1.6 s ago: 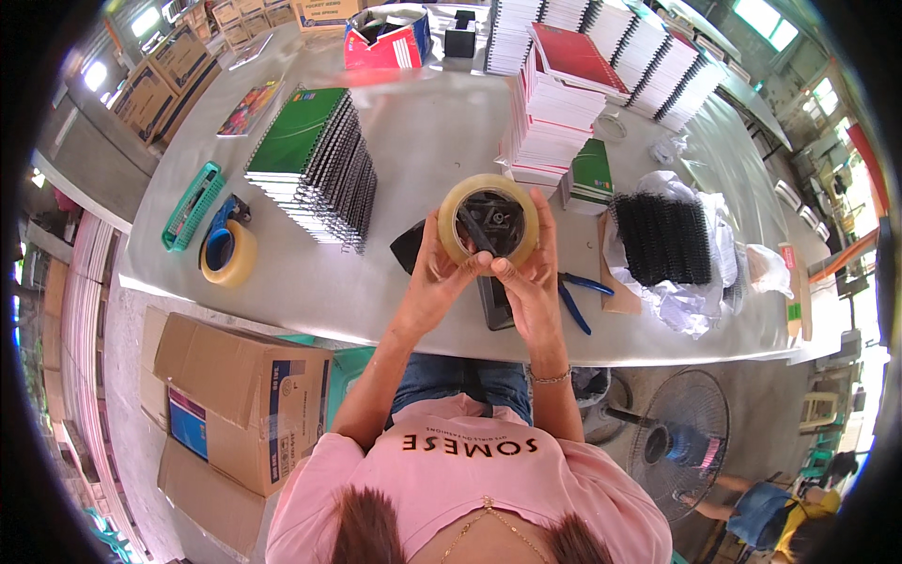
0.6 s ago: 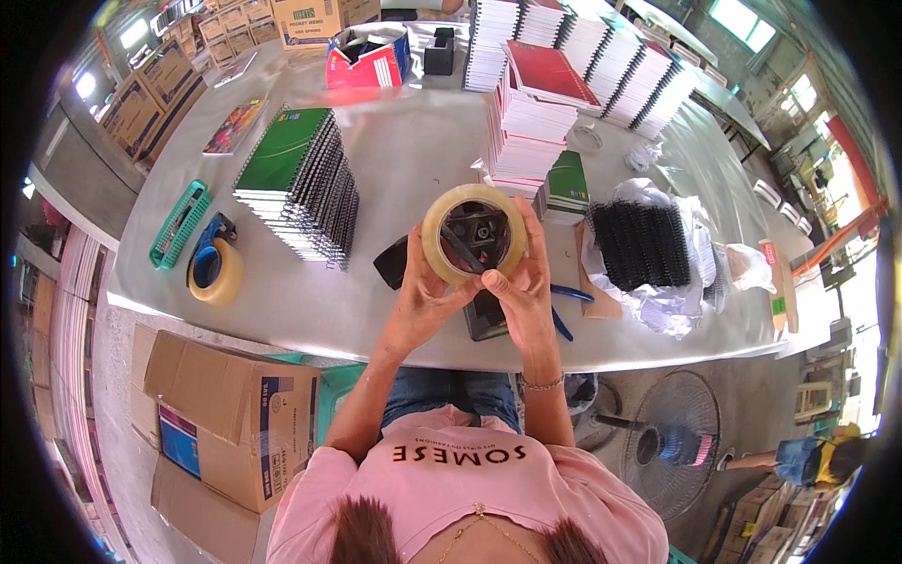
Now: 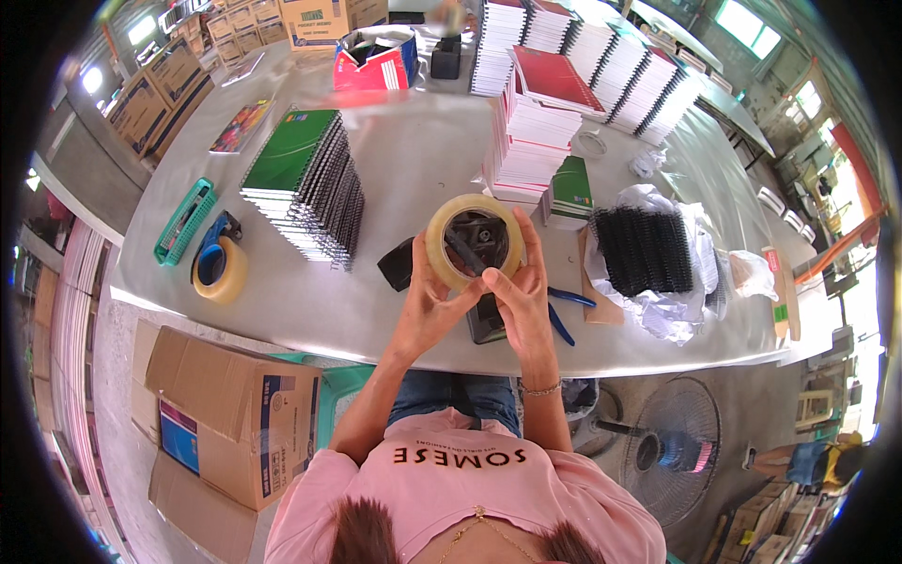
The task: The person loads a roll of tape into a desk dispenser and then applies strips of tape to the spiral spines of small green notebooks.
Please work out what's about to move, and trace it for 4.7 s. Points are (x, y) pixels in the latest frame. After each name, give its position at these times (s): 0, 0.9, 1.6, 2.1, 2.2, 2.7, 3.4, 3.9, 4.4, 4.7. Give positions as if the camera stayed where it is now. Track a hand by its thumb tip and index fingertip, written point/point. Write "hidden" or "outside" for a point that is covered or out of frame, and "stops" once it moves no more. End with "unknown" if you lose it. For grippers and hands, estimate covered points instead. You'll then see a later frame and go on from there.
left hand: (485, 281)/(450, 226) (479, 278)/(444, 228) (485, 278)/(447, 228) (494, 278)/(454, 227) (494, 280)/(452, 226) (491, 280)/(448, 234) (474, 265)/(443, 225) (442, 242)/(437, 215) (442, 238)/(445, 221) (458, 249)/(448, 226)
right hand: (483, 272)/(516, 210) (480, 271)/(510, 209) (492, 270)/(494, 216) (499, 272)/(506, 215) stops

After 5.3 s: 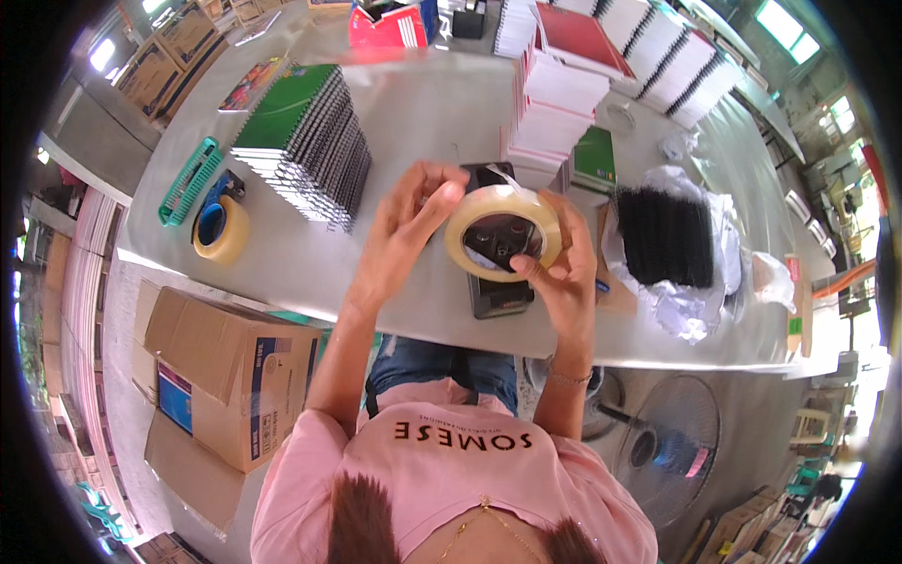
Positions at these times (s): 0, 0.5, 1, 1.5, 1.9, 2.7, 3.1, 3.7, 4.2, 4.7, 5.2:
clear tape roll with black hub: (503, 233) (513, 208) (511, 204) (514, 207) (506, 212) (498, 216) (501, 228) (500, 232) (495, 220) stops
left hand: (453, 189)/(462, 176) (502, 163)/(503, 162) (517, 166)/(515, 156) (531, 158)/(527, 151) (517, 165)/(514, 164) (496, 176)/(491, 175) (504, 198)/(504, 192) (507, 224)/(505, 219) (503, 240)/(503, 237) (501, 277)/(511, 271) (496, 299)/(515, 285)
right hand: (510, 259)/(540, 191) (531, 224)/(531, 162) (529, 170)/(506, 139) (517, 210)/(520, 123) (504, 213)/(506, 133) (492, 219)/(494, 159) (502, 234)/(504, 169) (507, 259)/(505, 188) (507, 269)/(504, 201) (536, 284)/(540, 240) (524, 308)/(533, 263)

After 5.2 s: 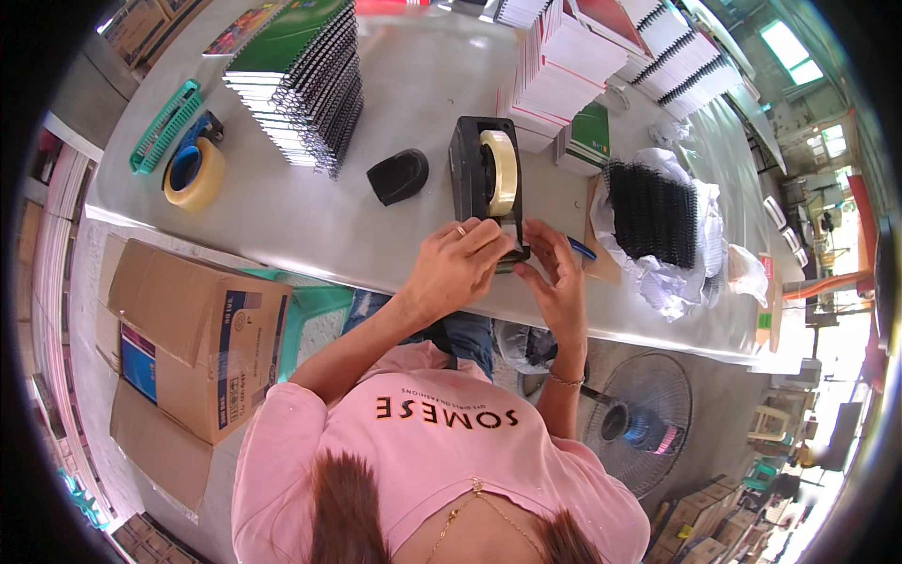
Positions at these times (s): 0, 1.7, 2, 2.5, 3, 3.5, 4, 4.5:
short strip of tape: hidden hidden (508, 269) (509, 275) (512, 274) (520, 293) (621, 314) (643, 250)
left hand: (489, 255)/(512, 241) (482, 287)/(494, 283) (485, 284)/(498, 282) (480, 295)/(491, 291) (484, 284)/(480, 247) (476, 277)/(467, 232) (458, 257)/(458, 225) (444, 250)/(445, 221)
right hand: (514, 268)/(528, 223) (514, 268)/(516, 234) (538, 262)/(533, 254) (518, 271)/(509, 284) (512, 279)/(509, 285) (525, 297)/(524, 298) (625, 311)/(620, 314) (645, 256)/(643, 257)

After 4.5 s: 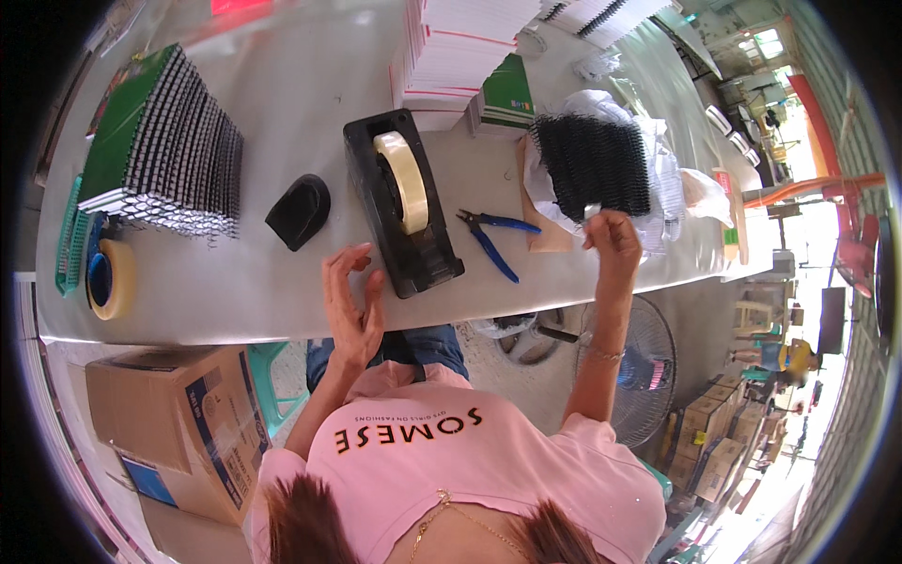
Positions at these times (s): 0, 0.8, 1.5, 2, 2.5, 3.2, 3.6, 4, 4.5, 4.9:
short strip of tape: (592, 211) (617, 59) hidden hidden hidden hidden hidden hidden hidden hidden
crumpled white paper wad: (598, 66) (598, 66) (585, 74) (586, 75) (585, 74) (599, 75) (571, 66) (574, 67) (562, 59) (593, 54)
left hand: (373, 274)/(363, 246) (311, 280)/(297, 261) (302, 275)/(288, 258) (295, 280)/(286, 265) (297, 280)/(290, 268) (304, 280)/(307, 271) stops
right hand: (596, 218)/(594, 220) (621, 64)/(617, 67) (592, 56)/(598, 65) (583, 64)/(596, 74) (574, 60)/(588, 72) (578, 62)/(589, 70) (564, 52)/(567, 65) (558, 56)/(569, 54) (551, 59)/(556, 62) (580, 53)/(581, 50)

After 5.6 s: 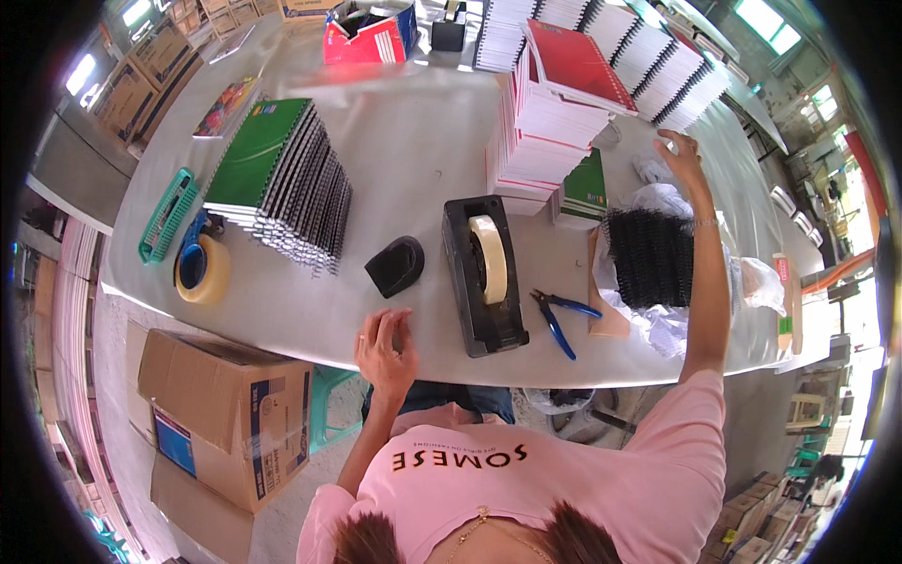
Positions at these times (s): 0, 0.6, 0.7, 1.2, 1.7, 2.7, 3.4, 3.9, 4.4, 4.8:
clear tape roll with black hub: (488, 258) (488, 258) (493, 257) (544, 283) (721, 181) (647, 130) stops
black desk tape dispenser: (483, 275) (483, 275) (489, 274) (527, 316) (698, 211) (632, 150) stops
small green notebook: (584, 182) (584, 182) (584, 182) (584, 182) (584, 182) (584, 182) (596, 176) (610, 160) (495, 284) (405, 313)
left hand: (404, 320)/(407, 311) (429, 325)/(432, 316) (431, 326)/(435, 317) (428, 326)/(431, 320) (433, 325)/(435, 321) (437, 324)/(437, 320) (418, 329)/(420, 320) (440, 320)/(447, 313) (472, 301)/(462, 267) (376, 318)/(373, 302)
right hand: (660, 147)/(666, 137) (485, 360)/(532, 318) (471, 350)/(524, 315) (537, 362)/(581, 337) (719, 239)/(737, 232) (638, 155)/(684, 147) (602, 163)/(617, 171) (609, 164)/(624, 167) (496, 304)/(516, 275) (395, 279)/(407, 256)

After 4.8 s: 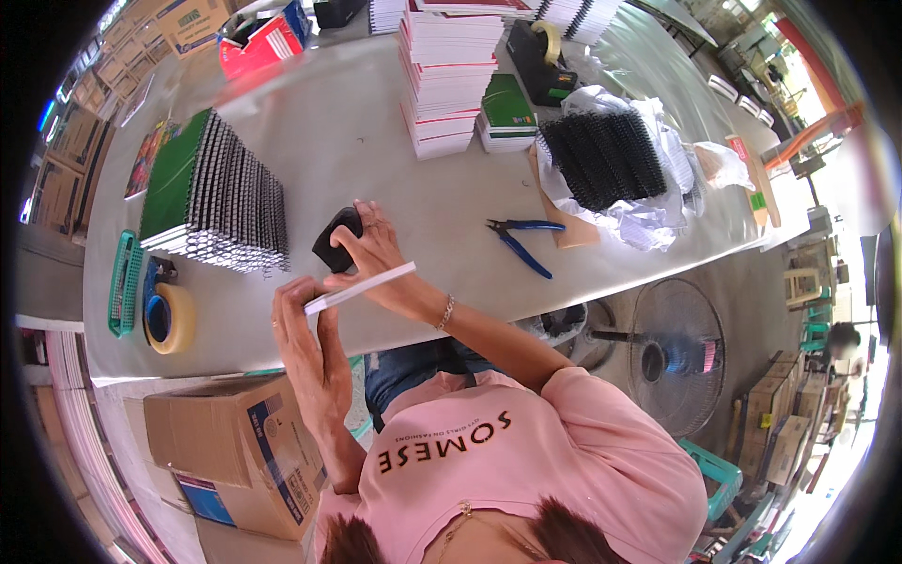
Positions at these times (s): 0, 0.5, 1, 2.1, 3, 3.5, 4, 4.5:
small green notebook: (359, 288) (394, 265) (390, 280) (383, 274) (382, 272) stops
black rounded pad: (340, 238) (431, 199) (431, 199) (431, 199) (431, 199) (431, 199) (430, 206) (423, 220)
black spiral binding coil: hidden hidden hidden (470, 250) (454, 256) (451, 254) (465, 267) (471, 270)
left hand: (329, 300)/(322, 285) (372, 282)/(387, 258) (433, 285)/(395, 268) (437, 269)/(404, 258) (427, 266)/(398, 252) (407, 266)/(361, 251) (394, 270)/(350, 257) (401, 277)/(352, 255)
right hand: (344, 263)/(347, 235) (585, 181)/(605, 166) (621, 183)/(630, 178) (458, 260)/(455, 245) (446, 256)/(446, 247) (449, 247)/(442, 236) (467, 242)/(446, 228) (433, 251)/(438, 229)

